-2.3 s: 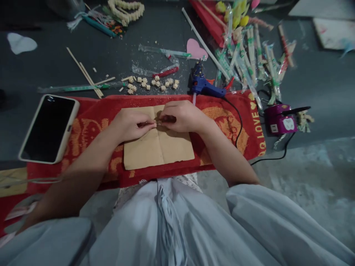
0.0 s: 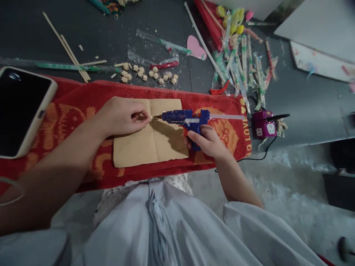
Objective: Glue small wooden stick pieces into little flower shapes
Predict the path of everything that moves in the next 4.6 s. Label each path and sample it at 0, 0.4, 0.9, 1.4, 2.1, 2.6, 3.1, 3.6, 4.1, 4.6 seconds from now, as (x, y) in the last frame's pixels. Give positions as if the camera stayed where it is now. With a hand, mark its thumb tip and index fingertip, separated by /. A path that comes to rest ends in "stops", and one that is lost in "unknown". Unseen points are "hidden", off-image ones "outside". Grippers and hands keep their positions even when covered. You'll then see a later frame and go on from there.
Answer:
blue hot glue gun: (189, 120) (186, 120) (185, 119) (185, 119) (185, 120) (185, 119) (185, 119) (185, 119) (186, 119) (228, 98)
right hand: (186, 132)/(186, 141) (182, 131)/(186, 142) (182, 131)/(185, 141) (181, 131)/(185, 141) (182, 132)/(187, 142) (181, 132)/(187, 142) (181, 132)/(187, 143) (181, 131)/(186, 142) (182, 131)/(187, 140) (217, 113)/(218, 111)

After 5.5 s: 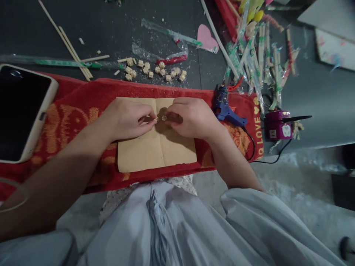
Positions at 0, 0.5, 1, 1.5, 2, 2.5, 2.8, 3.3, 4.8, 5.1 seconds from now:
small wooden flower piece: (164, 117) (162, 119) (162, 120) (162, 120) (162, 120) (161, 120) (161, 119) (164, 116) (165, 111) (166, 111)
right hand: (169, 120)/(169, 121) (165, 118)/(165, 121) (167, 118)/(164, 121) (166, 117)/(164, 121) (166, 119)/(163, 119) (165, 118)/(163, 121) (165, 117)/(163, 120) (169, 120)/(162, 116) (166, 117)/(165, 111) (168, 119)/(166, 112)

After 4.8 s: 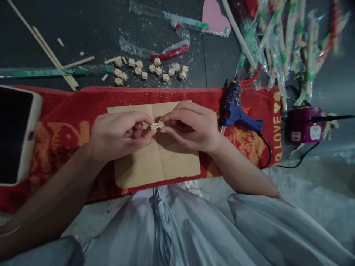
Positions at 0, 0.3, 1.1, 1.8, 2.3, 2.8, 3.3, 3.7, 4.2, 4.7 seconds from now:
blue hot glue gun: (234, 110) (234, 110) (234, 110) (234, 110) (235, 106) (297, 93) (291, 86) (300, 82) (208, 138) (195, 144)
small wooden flower piece: (154, 126) (154, 126) (155, 123) (154, 119) (153, 118) (153, 117) (153, 117) (153, 117) (149, 110) (150, 111)
small wooden flower piece: (160, 125) (161, 126) (163, 124) (161, 117) (159, 116) (159, 116) (159, 116) (160, 116) (154, 109) (156, 109)
left hand: (149, 128)/(150, 128) (151, 130)/(150, 128) (156, 129)/(151, 122) (155, 125)/(149, 119) (154, 124)/(148, 119) (153, 123)/(148, 118) (152, 123)/(148, 118) (152, 122)/(148, 117) (149, 117)/(144, 112) (153, 117)/(145, 114)
right hand: (161, 134)/(161, 124) (162, 138)/(162, 125) (159, 133)/(160, 123) (232, 110)/(234, 100) (240, 122)/(239, 113) (280, 117)/(268, 106) (257, 110)/(244, 114) (267, 103)/(251, 104) (197, 145)/(199, 139) (194, 146)/(192, 143)

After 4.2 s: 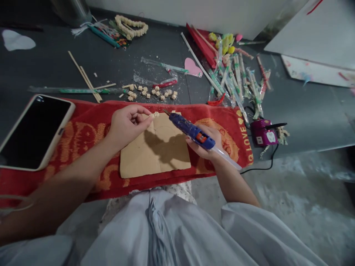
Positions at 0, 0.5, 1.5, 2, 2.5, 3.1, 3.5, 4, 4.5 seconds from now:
blue hot glue gun: (192, 132) (185, 138) (184, 139) (184, 139) (185, 140) (202, 135) (201, 128) (193, 142) (193, 142)
right hand: (186, 139)/(187, 136) (184, 140)/(183, 139) (182, 143)/(181, 140) (183, 143)/(181, 141) (182, 144)/(180, 139) (199, 139)/(197, 132) (203, 137)/(202, 118) (167, 122)/(161, 116) (164, 121)/(159, 122)

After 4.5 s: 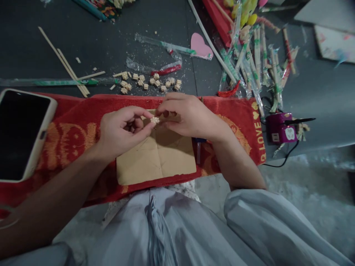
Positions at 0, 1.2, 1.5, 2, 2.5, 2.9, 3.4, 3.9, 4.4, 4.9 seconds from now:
small wooden flower piece: (157, 120) (158, 121) (157, 119) (158, 119) (158, 119) (159, 115) stops
left hand: (156, 125)/(153, 120) (152, 125)/(152, 121) (153, 125)/(152, 120) (153, 123)/(153, 119) (154, 124)/(153, 118) (155, 120)/(151, 113) (154, 118)/(150, 114) (155, 115)/(148, 117) (148, 115)/(148, 117) (150, 113)/(150, 118)
right hand: (164, 120)/(159, 120) (161, 119)/(160, 121) (161, 117)/(160, 119) (161, 118)/(160, 119) (159, 118)/(160, 119) (161, 115)/(159, 114) (162, 119)/(156, 111) (157, 118)/(155, 109) (153, 121)/(156, 113) (154, 126)/(158, 115)

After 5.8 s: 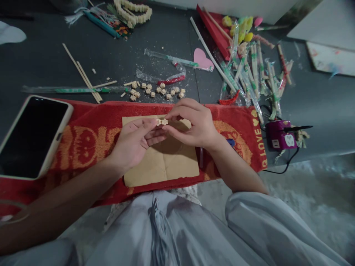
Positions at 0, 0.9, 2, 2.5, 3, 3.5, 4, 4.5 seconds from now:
blue hot glue gun: (230, 143) (206, 131) hidden (183, 163) (185, 160) (185, 160) (186, 160) (188, 162)
right hand: (162, 129)/(165, 121) (212, 142)/(213, 133) unknown

